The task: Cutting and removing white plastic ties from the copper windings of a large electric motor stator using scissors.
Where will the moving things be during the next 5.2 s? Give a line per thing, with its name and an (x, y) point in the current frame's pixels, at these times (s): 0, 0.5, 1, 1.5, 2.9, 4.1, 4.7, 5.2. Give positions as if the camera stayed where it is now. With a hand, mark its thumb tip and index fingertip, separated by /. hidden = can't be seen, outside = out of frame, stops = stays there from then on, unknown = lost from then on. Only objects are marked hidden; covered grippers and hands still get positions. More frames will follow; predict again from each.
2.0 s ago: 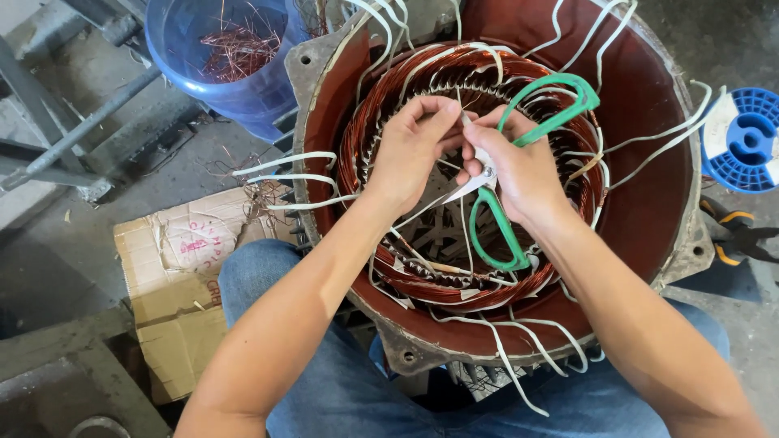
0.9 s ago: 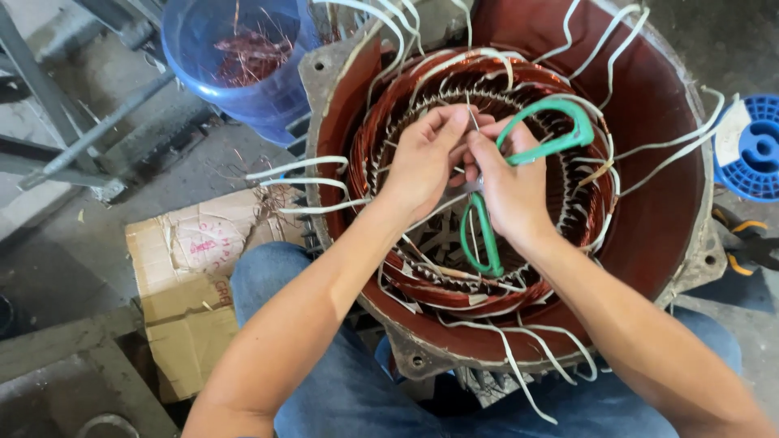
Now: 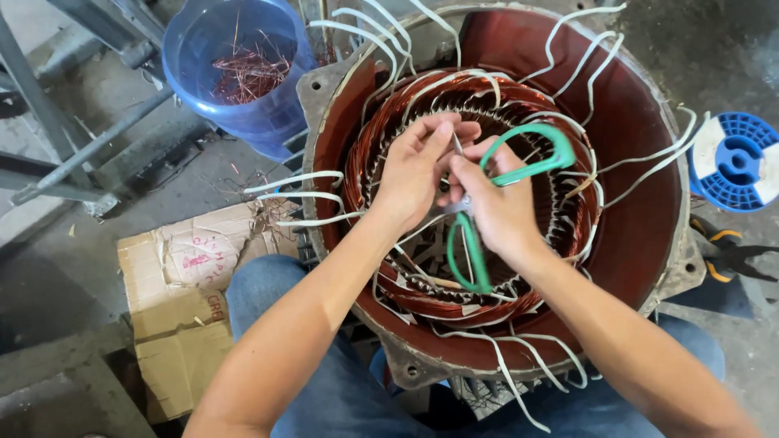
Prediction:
green-handled scissors: (466, 201) (513, 193) (505, 220) (597, 158) (546, 176) (634, 138) (588, 155) (541, 171)
white-sleeved copper lead wire: hidden (421, 176) (421, 176) (421, 176) (421, 176) (421, 176) (434, 192) (432, 159)
copper lead with tan and white sleeve: (432, 136) (414, 175) (414, 175) (414, 175) (378, 156) (378, 163) (376, 160) hidden
left hand: (445, 125)/(458, 114) (463, 226)/(462, 194) (447, 231)/(466, 182) (393, 115)/(398, 86) (397, 98)/(411, 94) (392, 128)/(386, 127) (420, 204)/(427, 192) (422, 171)/(429, 163)
right hand: (455, 159)/(454, 159) (499, 205)/(502, 202) (493, 235)/(481, 225) (593, 115)/(610, 73) (518, 169)/(507, 144) (653, 112)/(615, 110) unknown

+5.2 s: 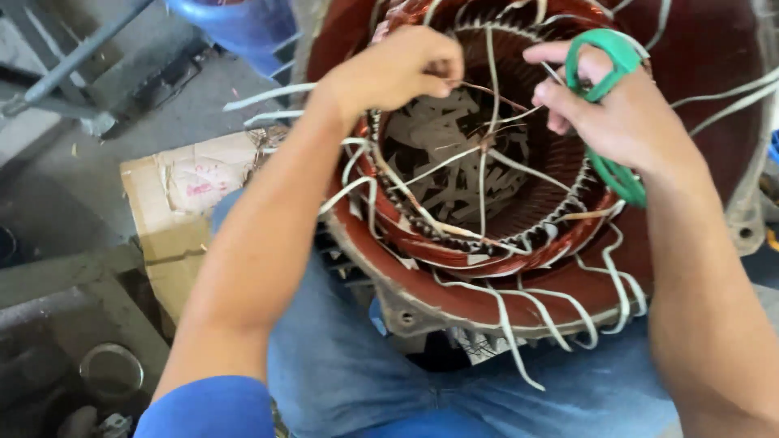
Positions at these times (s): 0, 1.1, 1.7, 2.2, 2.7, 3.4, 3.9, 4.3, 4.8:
green-handled scissors: (584, 103) (543, 72) (476, 124) (458, 129) (545, 103) (556, 128) (654, 123) (680, 120) (677, 110)
white-sleeved copper lead wire: (531, 173) (531, 173) (531, 173) (531, 173) (531, 173) (531, 173) (607, 138) (605, 149) (605, 156)
white-sleeved copper lead wire: (450, 83) (441, 61) hidden hidden hidden (417, 85) stops
copper lead with tan and white sleeve: hidden hidden (405, 64) (394, 50) (414, 51) (401, 74) stops
left hand: (438, 98)/(447, 89) (464, 87)/(441, 76) (369, 51)/(401, 60) (403, 39)/(418, 74) (434, 70)/(436, 80) (451, 163)/(440, 155) (601, 140)/(614, 141) (601, 135)/(606, 136) (603, 133)/(623, 134)
right hand: (545, 99)/(530, 67) (510, 34)/(510, 42) (445, 101)/(437, 85) (442, 90)/(439, 83) (509, 83)/(500, 62) (530, 154)/(528, 150) (624, 107)/(617, 95) (617, 98)/(626, 83) (658, 69)/(662, 73)

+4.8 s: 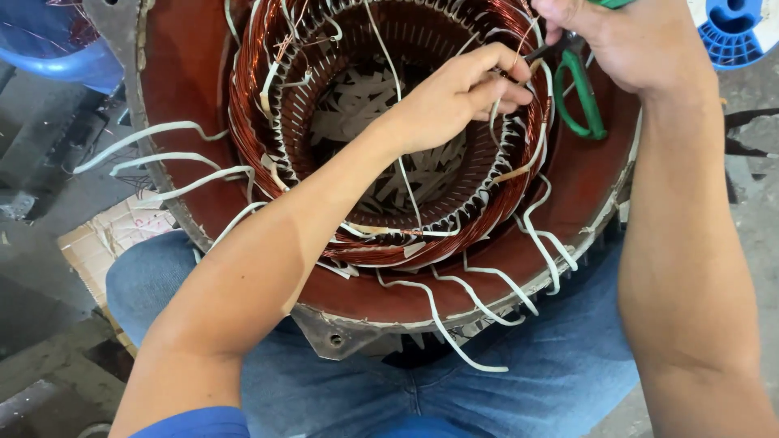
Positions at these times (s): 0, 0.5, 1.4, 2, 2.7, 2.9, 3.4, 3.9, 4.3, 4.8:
green-handled scissors: (572, 39) (593, 47) (522, 87) (518, 69) (547, 72) (627, 49) (497, 134) (480, 147) (581, 63) (556, 57)
white-sleeved copper lead wire: (494, 116) (464, 122) (432, 122) (434, 135) (427, 139) (425, 150) (425, 150) (433, 122) (446, 127) (446, 127)
white-sleeved copper lead wire: (386, 51) (386, 51) (386, 51) (386, 51) (386, 51) (386, 51) (386, 51) (386, 51) (386, 51) (369, 39)
left hand: (501, 85)/(522, 80) (463, 39)/(475, 57) (452, 26)/(454, 51) (460, 35)/(466, 50) (452, 35)/(459, 62) (443, 73)/(436, 100) (380, 72)/(413, 101) (381, 65)/(415, 92) (348, 79)/(352, 97) (384, 69)/(393, 77)
right hand: outside/(546, 3) (498, 44)/(487, 32) (495, 94)/(469, 82) (490, 73)/(461, 52) (526, 73)/(495, 50) outside (472, 101)/(462, 84) (458, 129)/(446, 119) (573, 5)/outside outside

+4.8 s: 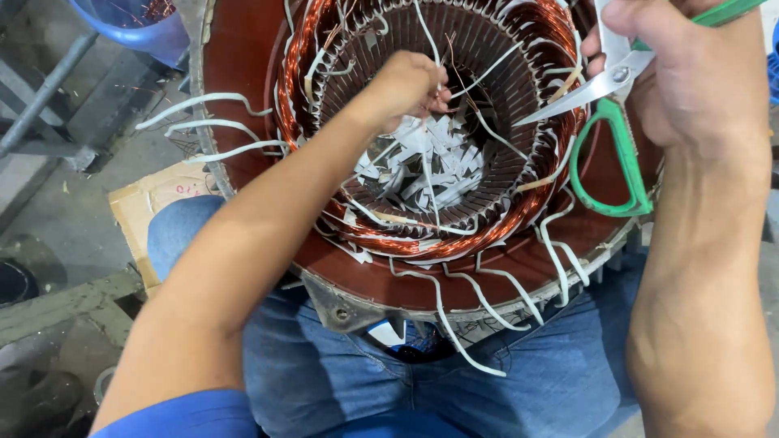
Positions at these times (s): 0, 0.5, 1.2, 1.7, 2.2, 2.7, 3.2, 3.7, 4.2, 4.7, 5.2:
green-handled scissors: (621, 75) (521, 107) (477, 84) (480, 78) (480, 93) (491, 74) (488, 92) (489, 87) (479, 105) (678, 47) (650, 65)
white-sleeved copper lead wire: (432, 44) (398, 26) (428, 20) (428, 20) (428, 20) (428, 20) (445, 8) (453, 7) (471, 9) (443, 29) (443, 29)
left hand: (441, 74)/(448, 83) (403, 54)/(416, 46) (415, 96)/(446, 73) (424, 101)/(448, 66) (400, 102)/(406, 102) (441, 58)/(451, 42) outside/(435, 16) outside (447, 3)/outside (470, 76)/(508, 37) (450, 109)/(464, 95)
right hand: (618, 17)/outside (502, 70)/(494, 60) (444, 72)/(446, 63) (460, 44)/(459, 30) (458, 72)/(471, 50) (483, 36)/(492, 25) (480, 52)/(486, 36) (482, 48)/(488, 40) (471, 54)/(477, 45) outside (643, 8)/outside

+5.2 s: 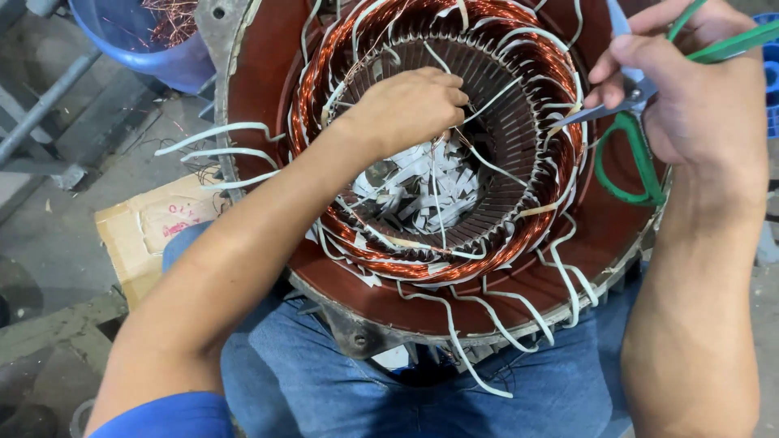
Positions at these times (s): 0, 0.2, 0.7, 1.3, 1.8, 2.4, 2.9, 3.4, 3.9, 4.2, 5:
green-handled scissors: (635, 95) (605, 95) (557, 72) (520, 61) (511, 31) (483, 58) (469, 72) (442, 119) (445, 120) (449, 116) (453, 113)
white-sleeved copper lead wire: (437, 57) (448, 48) (478, 24) (471, 32) (461, 12) (452, 2) outside (410, 64) (428, 64) (427, 54) (436, 50)
left hand: (445, 132)/(457, 118) (474, 110)/(442, 106) (485, 81)/(480, 95) outside/(468, 6) outside/(464, 1) outside outside (385, 41)/(393, 70) (369, 33)/(414, 72) (413, 56)/(422, 84) (390, 61)/(414, 35)
right hand: (628, 42)/(637, 29) (580, 73)/(588, 56) (521, 41)/(520, 15) (500, 52)/(482, 27) (484, 27)/(473, 14) (438, 46)/(440, 46) (448, 82)/(432, 57) (434, 75)/(433, 71) (437, 86)/(440, 80) (424, 94)/(424, 90) (434, 90)/(436, 90)

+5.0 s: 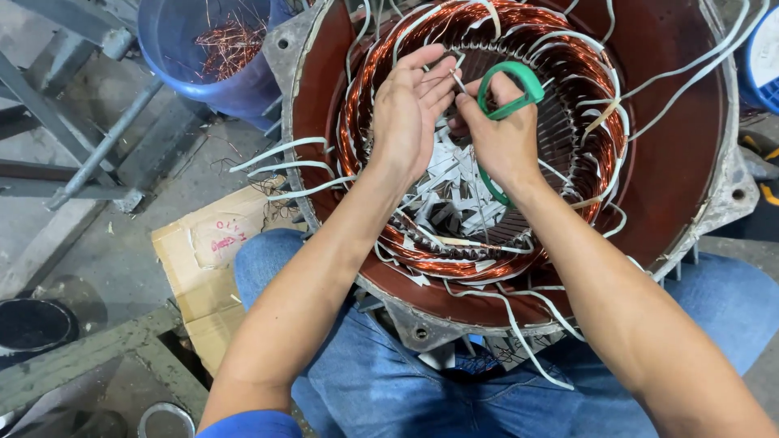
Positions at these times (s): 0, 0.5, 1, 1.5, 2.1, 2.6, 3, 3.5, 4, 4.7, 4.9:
white-sleeved copper lead wire: (460, 61) (459, 65) (455, 66) (458, 63) (465, 54) (460, 64) (464, 56) (469, 54) (474, 53) (481, 57) (483, 52)
left hand: (417, 75)/(440, 49) (432, 56)/(443, 14) (434, 54)/(452, 16) (441, 66)/(458, 29) (414, 48)/(442, 20) (423, 62)/(439, 44) (408, 65)/(441, 51) (420, 65)/(448, 71) (422, 62)/(460, 74) (434, 57)/(465, 63) (449, 67)/(477, 56)
right hand: (462, 98)/(463, 99) (466, 96)/(465, 97) (461, 96)/(462, 94) (467, 90)/(466, 94) (485, 83)/(487, 76) (472, 94)/(478, 92) (466, 97)/(469, 100) (462, 93)/(468, 100) (462, 92)/(464, 95) (471, 86)/(473, 86) (475, 84)/(478, 86)

